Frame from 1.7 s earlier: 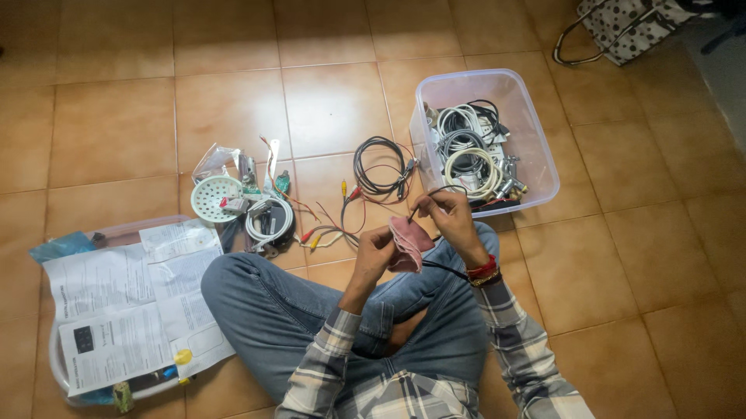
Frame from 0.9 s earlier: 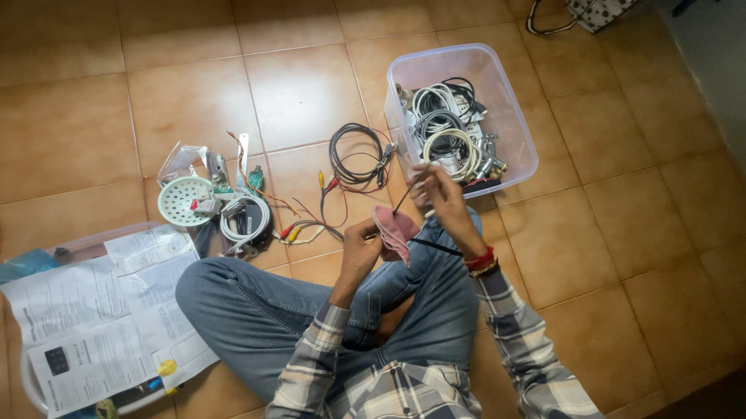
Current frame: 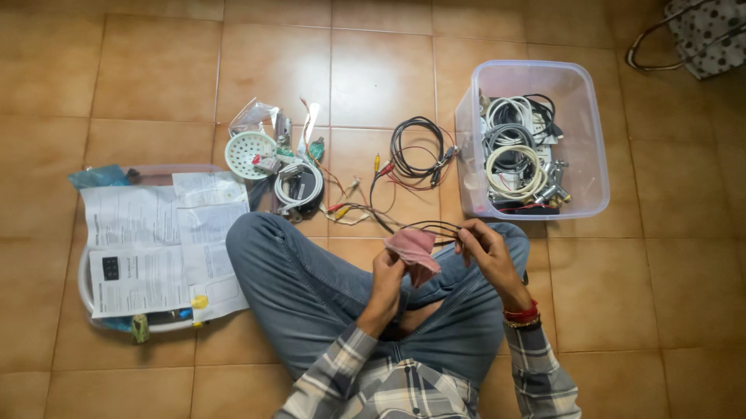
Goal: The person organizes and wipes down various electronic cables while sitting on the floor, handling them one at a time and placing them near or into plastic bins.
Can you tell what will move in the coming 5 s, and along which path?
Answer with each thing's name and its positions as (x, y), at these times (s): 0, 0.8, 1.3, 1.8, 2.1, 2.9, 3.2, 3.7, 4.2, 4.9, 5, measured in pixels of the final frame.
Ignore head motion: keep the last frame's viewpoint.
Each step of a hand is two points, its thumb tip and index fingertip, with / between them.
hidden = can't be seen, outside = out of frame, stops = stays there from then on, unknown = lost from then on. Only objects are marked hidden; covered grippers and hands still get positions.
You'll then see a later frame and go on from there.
pink cloth: (414, 251) (409, 226) (392, 214) (321, 187) (298, 178) (363, 243) stops
black RCA cable with red and yellow plugs: (431, 228) (390, 224) (403, 231) (405, 239) (504, 226) (550, 161) (483, 80) (392, 102) (405, 134) (405, 162) (407, 167)
left hand: (407, 245)/(416, 243) (397, 220)/(408, 219) (380, 205)/(391, 198) (305, 167)/(318, 158) (286, 164)/(300, 161) (481, 200)/(478, 208) (399, 111)/(408, 129) (331, 98)/(349, 108) (382, 158)/(401, 154) (372, 117)/(383, 140) (381, 127)/(391, 150)
right hand: (463, 233)/(456, 234) (434, 244)/(432, 258) (431, 245)/(427, 257) (463, 264)/(460, 275) (600, 244)/(575, 255) (663, 132)/(651, 143) (610, 89)/(595, 102) (446, 152)/(426, 156) (445, 131)/(428, 149) (435, 146)/(418, 158) (429, 142)/(419, 155)

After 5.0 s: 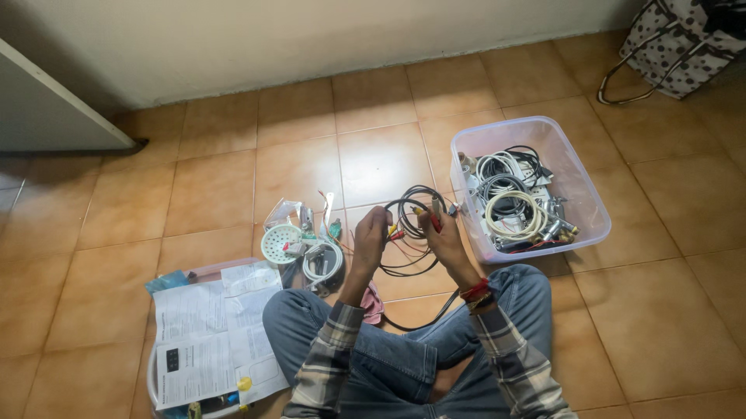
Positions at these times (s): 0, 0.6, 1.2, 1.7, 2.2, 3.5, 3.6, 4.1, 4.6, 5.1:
left hand: (377, 206)/(390, 222) (375, 202)/(391, 208) (361, 200)/(379, 200) (350, 210)/(363, 205) (393, 222)/(396, 225) (391, 225)/(394, 228) (398, 221)/(401, 229) (373, 203)/(382, 224) (368, 219)/(388, 228) (389, 209)/(395, 227)
right hand: (420, 210)/(418, 222) (443, 221)/(469, 208) (441, 252)/(392, 250) (451, 254)/(474, 248) (428, 207)/(422, 211) (431, 218)/(427, 229) (422, 223)/(423, 230) (421, 238)/(419, 233) (430, 229)/(418, 239) (431, 224)/(426, 235)

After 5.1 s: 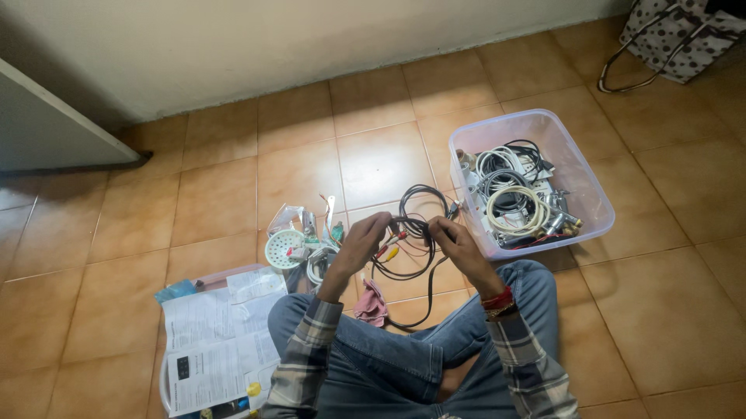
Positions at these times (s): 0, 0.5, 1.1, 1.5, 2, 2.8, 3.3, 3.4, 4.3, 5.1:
black RCA cable with red and yellow plugs: (404, 248) (380, 219) (397, 232) (406, 237) (406, 265) (415, 279) (413, 265) (413, 261) (398, 253) (402, 267)
left hand: (386, 214)/(393, 231) (333, 200)/(348, 216) (362, 241)/(376, 247) (400, 265)/(403, 257) (390, 239)/(397, 239) (411, 254)/(406, 246) (398, 240)/(394, 244) (388, 234)/(387, 243) (378, 222)/(385, 238) (386, 245)/(397, 254)
right hand: (429, 227)/(425, 238) (446, 241)/(434, 250) (423, 260)/(405, 272) (431, 252)/(411, 248) (435, 244)/(423, 257) (421, 253)/(419, 260) (421, 261)/(420, 256) (418, 265)/(419, 260) (415, 252)/(419, 248) (426, 255)/(423, 252)

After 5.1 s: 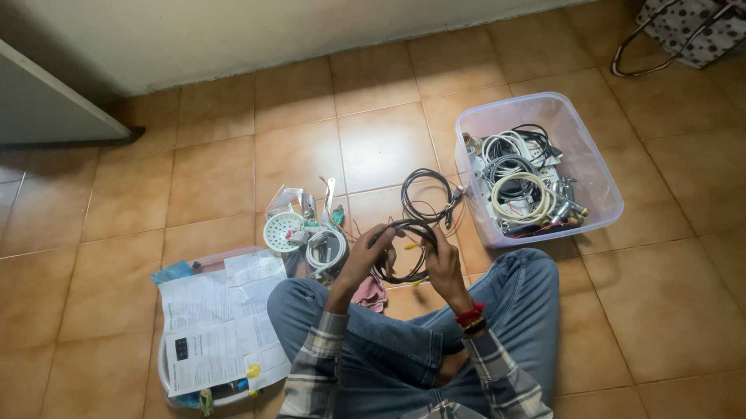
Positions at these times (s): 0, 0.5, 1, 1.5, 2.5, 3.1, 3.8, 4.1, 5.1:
black RCA cable with red and yellow plugs: (404, 251) (403, 247) (407, 262) (415, 257) (422, 259) (422, 256) (419, 248) (424, 252) (428, 268)
left hand: (390, 228)/(400, 238) (378, 217)/(381, 235) (398, 244)/(390, 224) (401, 230)/(404, 243) (411, 244)/(404, 231) (386, 233)/(404, 245) (381, 224)/(391, 243) (385, 229)/(397, 248) (433, 259)/(423, 243)
right hand: (429, 239)/(426, 236) (416, 250)/(413, 250) (429, 247)/(429, 252) (436, 243)/(441, 235) (445, 240)/(438, 249) (445, 239)/(441, 237) (465, 281)/(431, 292) (467, 265)/(419, 258) (443, 265)/(441, 267)

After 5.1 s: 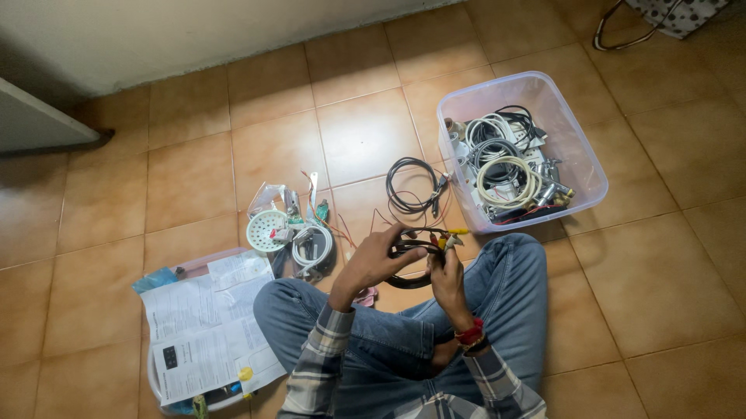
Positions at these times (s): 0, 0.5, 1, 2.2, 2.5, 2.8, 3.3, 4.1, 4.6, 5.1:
black RCA cable with red and yellow plugs: (416, 256) (410, 260) (412, 266) (401, 260) (382, 274) (339, 249) (303, 247) (350, 266) (375, 277) (367, 288)
short white tie strip: (349, 256) (349, 256) (349, 256) (349, 256) (349, 256) (349, 256) (355, 258) (367, 261) (384, 278) (377, 293)
left hand: (420, 249)/(410, 232) (417, 245)/(404, 239) (407, 243)/(401, 245) (403, 265)/(400, 262) (402, 270)/(408, 278) (356, 256)/(366, 256) (302, 244)/(321, 246) (353, 261)/(365, 265) (379, 275)/(379, 279) (376, 299)/(369, 304)
right hand: (432, 251)/(430, 253) (423, 253)/(423, 255) (428, 257)/(432, 254) (416, 250)/(427, 243) (391, 277)/(403, 242) (352, 275)/(352, 223) (346, 269)/(355, 261) (371, 252)/(371, 253) (386, 275)/(390, 272) (377, 286)/(376, 278)

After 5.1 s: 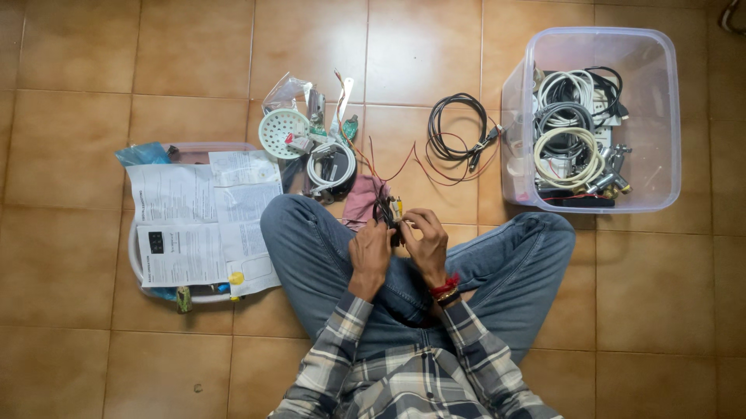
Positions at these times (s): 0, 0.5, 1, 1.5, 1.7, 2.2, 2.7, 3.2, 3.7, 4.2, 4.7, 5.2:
black RCA cable with red and yellow plugs: (388, 219) (381, 222) (372, 221) (370, 221) (371, 220) (374, 221) (379, 223) (421, 200) (437, 224) (442, 229) (439, 229) (438, 222)
short white tie strip: (396, 225) (386, 231) (384, 227) (382, 234) (385, 230) (388, 226) (408, 215) (431, 202) (441, 203) (444, 213) (442, 216) (447, 225)
left hand: (394, 230)/(383, 233) (390, 233)/(384, 230) (390, 235)/(385, 226) (384, 236)/(383, 223) (388, 236)/(384, 227) (376, 236)/(379, 232) (387, 239)/(390, 229) (417, 212)/(430, 204) (431, 211)/(442, 207) (439, 211)/(438, 206) (439, 215)/(436, 209) (428, 221)/(428, 219)
right hand: (403, 222)/(405, 213) (395, 226)/(395, 220) (393, 224)/(392, 221) (387, 238)/(386, 234) (393, 227)/(390, 225) (397, 222)/(396, 216) (395, 236)/(389, 223) (435, 207)/(443, 191) (448, 209)/(450, 193) (445, 213)/(450, 210) (449, 218)/(451, 214) (465, 227)/(467, 224)

